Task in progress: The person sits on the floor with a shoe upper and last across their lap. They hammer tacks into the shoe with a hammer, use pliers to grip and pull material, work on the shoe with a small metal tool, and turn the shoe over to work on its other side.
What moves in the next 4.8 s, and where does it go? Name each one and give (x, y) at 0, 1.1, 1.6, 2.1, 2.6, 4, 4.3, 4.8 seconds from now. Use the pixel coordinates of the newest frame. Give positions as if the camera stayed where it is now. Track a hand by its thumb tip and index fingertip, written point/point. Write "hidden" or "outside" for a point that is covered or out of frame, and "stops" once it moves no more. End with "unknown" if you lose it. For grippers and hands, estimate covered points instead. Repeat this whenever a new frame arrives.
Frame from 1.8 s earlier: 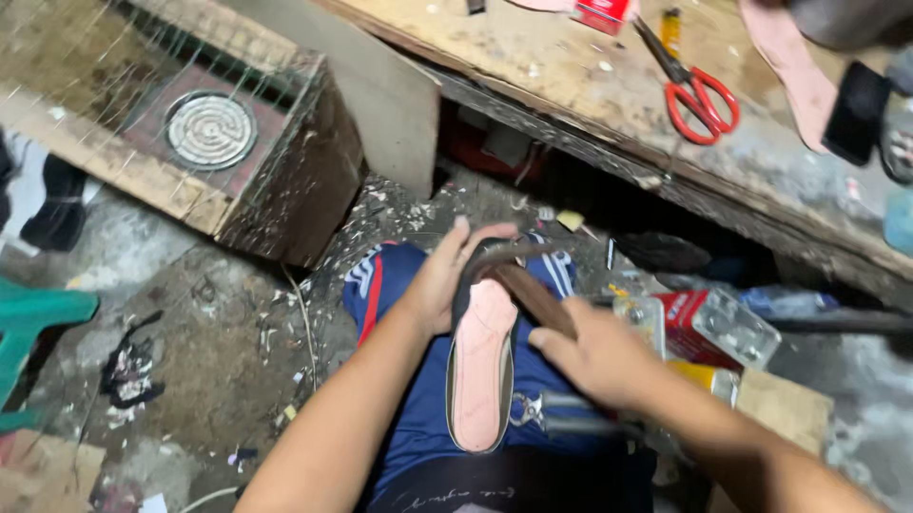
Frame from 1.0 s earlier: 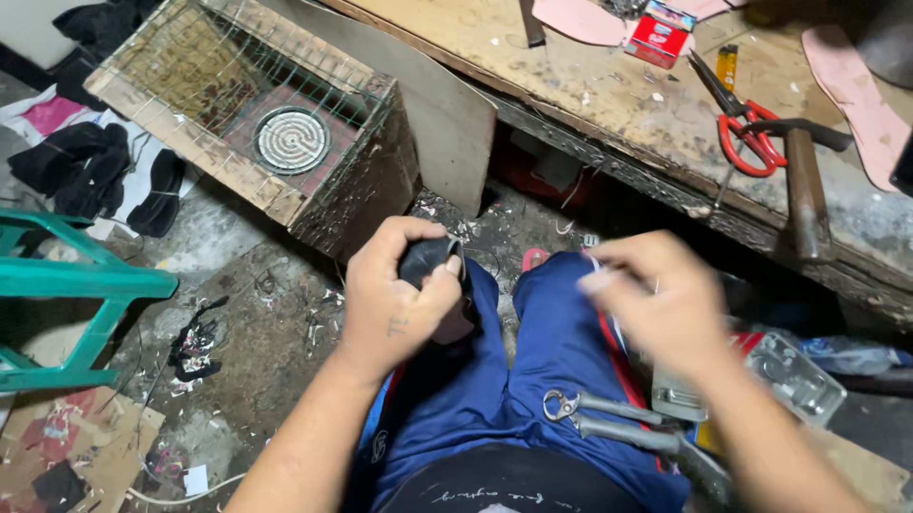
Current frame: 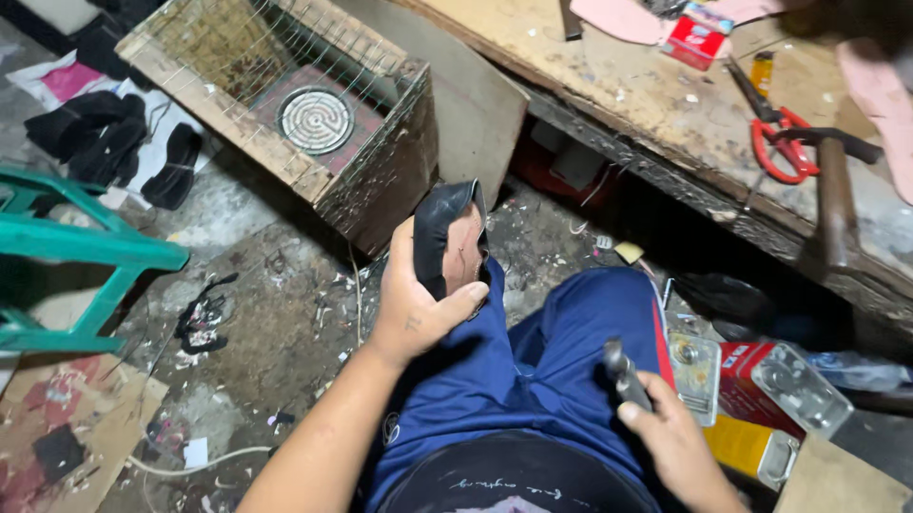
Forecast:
black shoe on wooden last: (451, 245) (321, 247) (284, 216) (312, 148) (312, 147) (357, 280) (383, 296) (448, 335)
gray-handled metal pliers: (629, 385) (449, 283) (421, 304) (433, 307) (429, 305) (422, 303) (486, 337) (523, 388)
left hand: (482, 291)/(439, 211) (313, 318)/(284, 290) (278, 213)/(246, 209) (293, 167)/(271, 171) (292, 162)/(270, 169) (384, 290)/(352, 243) (394, 297)/(379, 253) (459, 363)/(479, 314)
right hand: (620, 407)/(612, 381) (434, 297)/(449, 274) (420, 303)/(428, 292) (433, 309)/(438, 296) (428, 310)/(434, 295) (396, 324)/(410, 276) (467, 362)/(444, 336) (535, 417)/(490, 406)

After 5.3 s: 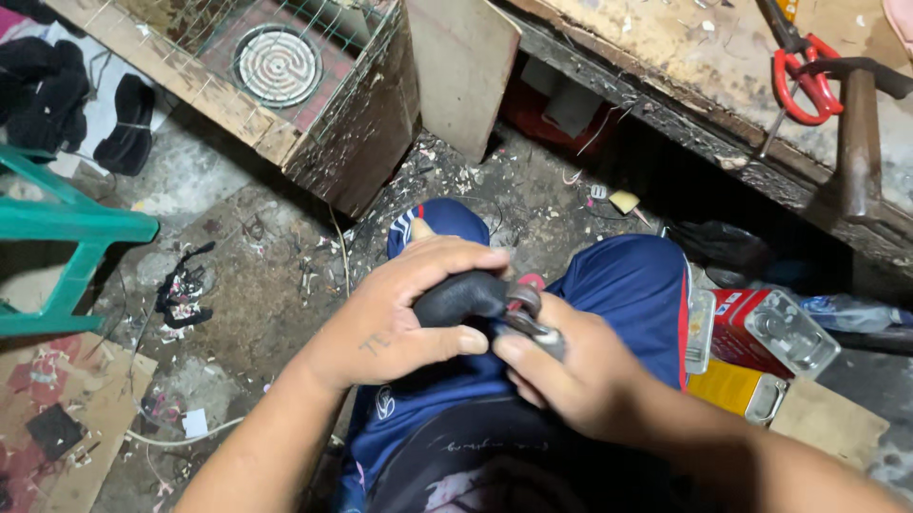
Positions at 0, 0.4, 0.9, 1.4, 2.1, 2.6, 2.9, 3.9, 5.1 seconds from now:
black shoe on wooden last: (456, 295) (463, 241) (563, 239) (586, 245) (590, 270) (575, 266) (606, 280) (558, 271) (579, 269)
gray-handled metal pliers: (536, 331) (529, 253) (634, 269) (645, 262) (617, 329) (608, 313) (631, 317) (570, 313) (584, 327)
left hand: (476, 346)/(494, 270) (497, 255)/(479, 199) (604, 260)/(570, 197) (622, 273)/(597, 209) (591, 279)/(596, 236) (578, 265)/(590, 234) (607, 291)/(616, 249) (563, 267)/(574, 240) (575, 274)/(583, 240)
right hand: (508, 349)/(509, 337) (512, 281)/(506, 276) (616, 293)/(614, 232) (670, 281)/(672, 260) (617, 371)/(628, 303) (586, 331)/(599, 293) (624, 345)/(639, 314) (557, 342)/(566, 311) (565, 348)/(572, 316)

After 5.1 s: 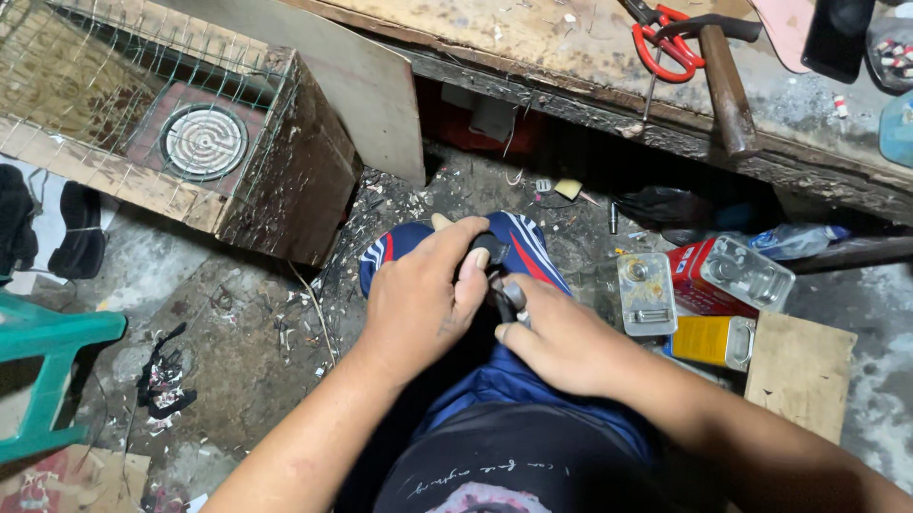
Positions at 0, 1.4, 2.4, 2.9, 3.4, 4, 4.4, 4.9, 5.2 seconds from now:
black shoe on wooden last: (482, 254) (471, 264) (450, 256) (462, 269) (455, 263) (442, 261) (440, 264) (432, 257) (432, 258)
gray-handled metal pliers: (514, 308) (506, 311) (485, 299) (493, 334) (488, 313) (460, 304) (453, 310) (458, 334) (473, 343)
left hand: (479, 259)/(480, 226) (469, 279)/(468, 244) (441, 272)/(436, 241) (470, 309)/(468, 265) (445, 295)/(443, 258) (422, 282)/(410, 246) (428, 289)/(416, 254) (409, 274)/(400, 250) (411, 282)/(400, 252)
right hand: (499, 331)/(502, 301) (502, 335)/(502, 312) (479, 320)/(472, 285) (505, 360)/(509, 330) (491, 336)/(494, 307) (465, 320)/(459, 297) (457, 328)/(467, 311) (438, 336)/(420, 337) (452, 339)/(440, 339)

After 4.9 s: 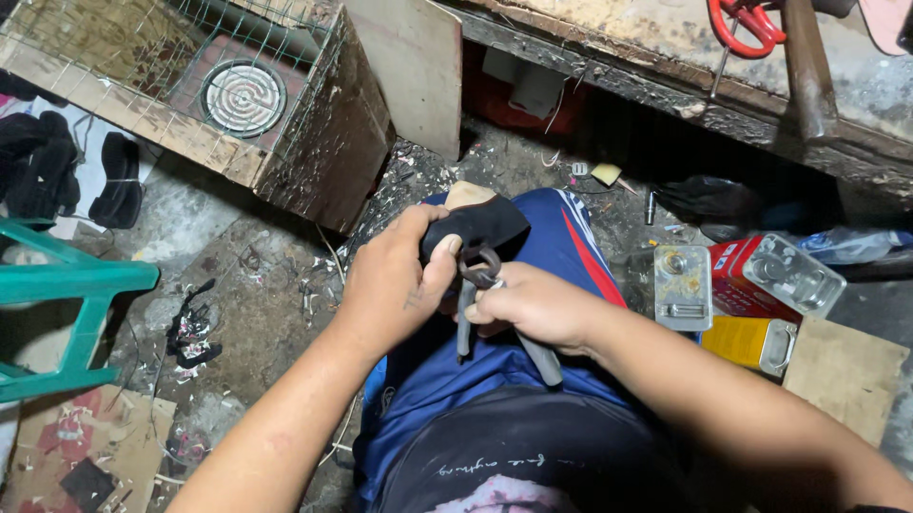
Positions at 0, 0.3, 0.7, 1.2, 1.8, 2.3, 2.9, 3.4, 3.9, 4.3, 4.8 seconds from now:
gray-handled metal pliers: (494, 311) (508, 320) (497, 306) (480, 268) (469, 290) (485, 314) (456, 283) (468, 325) (476, 305) (475, 305) (496, 322)
left hand: (452, 243)/(444, 218) (453, 252)/(443, 220) (452, 257)/(447, 223) (461, 245)/(447, 216) (439, 265)/(423, 234) (439, 264)/(426, 231) (433, 262)/(417, 237) (426, 273)/(413, 251) (436, 268)/(418, 251) (437, 279)/(424, 249) (426, 279)/(409, 256)
right hand: (474, 311)/(454, 311) (488, 315)/(475, 314) (474, 313)/(462, 311) (482, 290)/(486, 275) (467, 310)/(478, 299) (461, 316)/(445, 313) (459, 302)/(470, 292) (452, 312)/(434, 318) (456, 302)/(467, 321) (456, 308)/(474, 330) (500, 347)/(508, 311)

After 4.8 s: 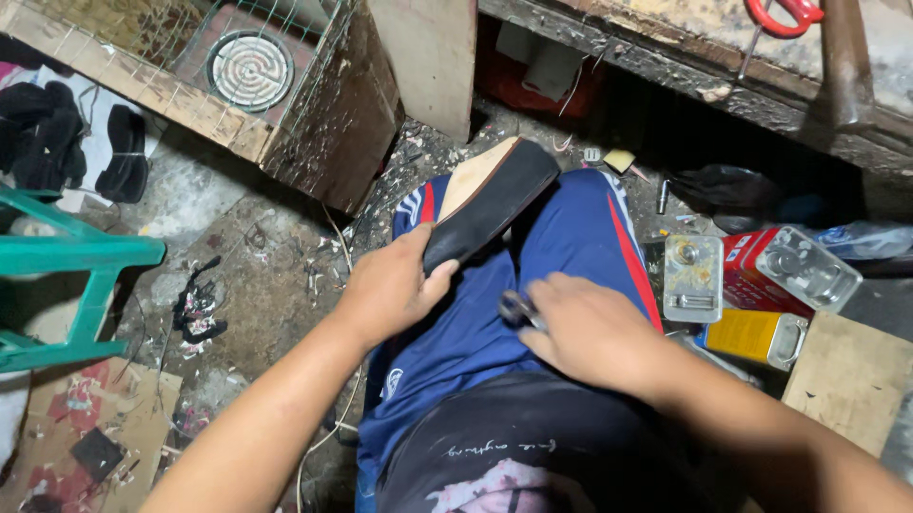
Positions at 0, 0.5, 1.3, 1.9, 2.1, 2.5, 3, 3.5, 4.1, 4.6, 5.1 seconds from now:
black shoe on wooden last: (489, 204) (499, 236) (508, 236) (509, 223) (513, 217) (513, 196) (495, 138) (467, 144) (467, 102) (465, 90) (450, 69)
wooden-handled hammer: (847, 54) (849, 8) (671, 191) (709, 124) (614, 116) (683, 33) (704, 35) (622, 11) (450, 90) outside (483, 53)
gray-handled metal pliers: (528, 313) (605, 311) stops
left hand: (451, 264)/(431, 239) (510, 206)/(491, 193) (516, 126)/(550, 171) (524, 113)/(552, 151) (536, 103)/(557, 146) (520, 60)/(562, 109) (425, 38)/(453, 49) (457, 145)/(445, 105) (457, 123)/(437, 80) (451, 87)/(436, 52) (436, 61)/(413, 26)
right hand: (528, 339)/(536, 301) (763, 104)/(829, 61) (618, 233)/(608, 210) (631, 194)/(640, 209) (598, 188)/(618, 186) (640, 134)/(639, 145) (642, 145)/(643, 131) (597, 155)/(587, 149) (508, 181)/(532, 147) (530, 113)/(536, 103) (509, 157)/(522, 146)

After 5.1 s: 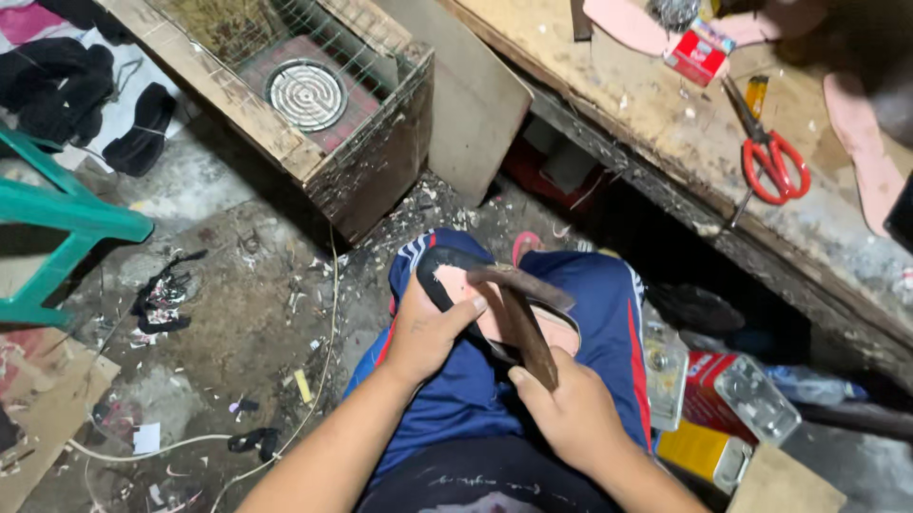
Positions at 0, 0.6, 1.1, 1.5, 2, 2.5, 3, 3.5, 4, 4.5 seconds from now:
black shoe on wooden last: (492, 306) (484, 300) (497, 328) (516, 323) (451, 257) (490, 264) (492, 295) (511, 316) (534, 371) (508, 321)
wooden-handled hammer: (526, 335) (656, 370) (644, 372) (667, 366) (794, 194) (824, 223) stops
left hand: (484, 300)/(471, 262) (488, 320)/(486, 255) (510, 358)/(513, 296) (520, 351)/(529, 290) (458, 275)/(440, 215) (494, 296)/(479, 226) (489, 298)/(500, 253) (509, 334)/(513, 294) (517, 368)/(538, 348) (440, 290)/(498, 280)
right hand: (521, 376)/(531, 361) (643, 404)/(651, 342) (625, 408)/(630, 337) (661, 418)/(673, 343) (768, 216)/(812, 178) (522, 302)/(538, 271) (561, 305)/(522, 303) (537, 426)/(541, 397) (623, 472)/(624, 422) (589, 404)/(597, 381)

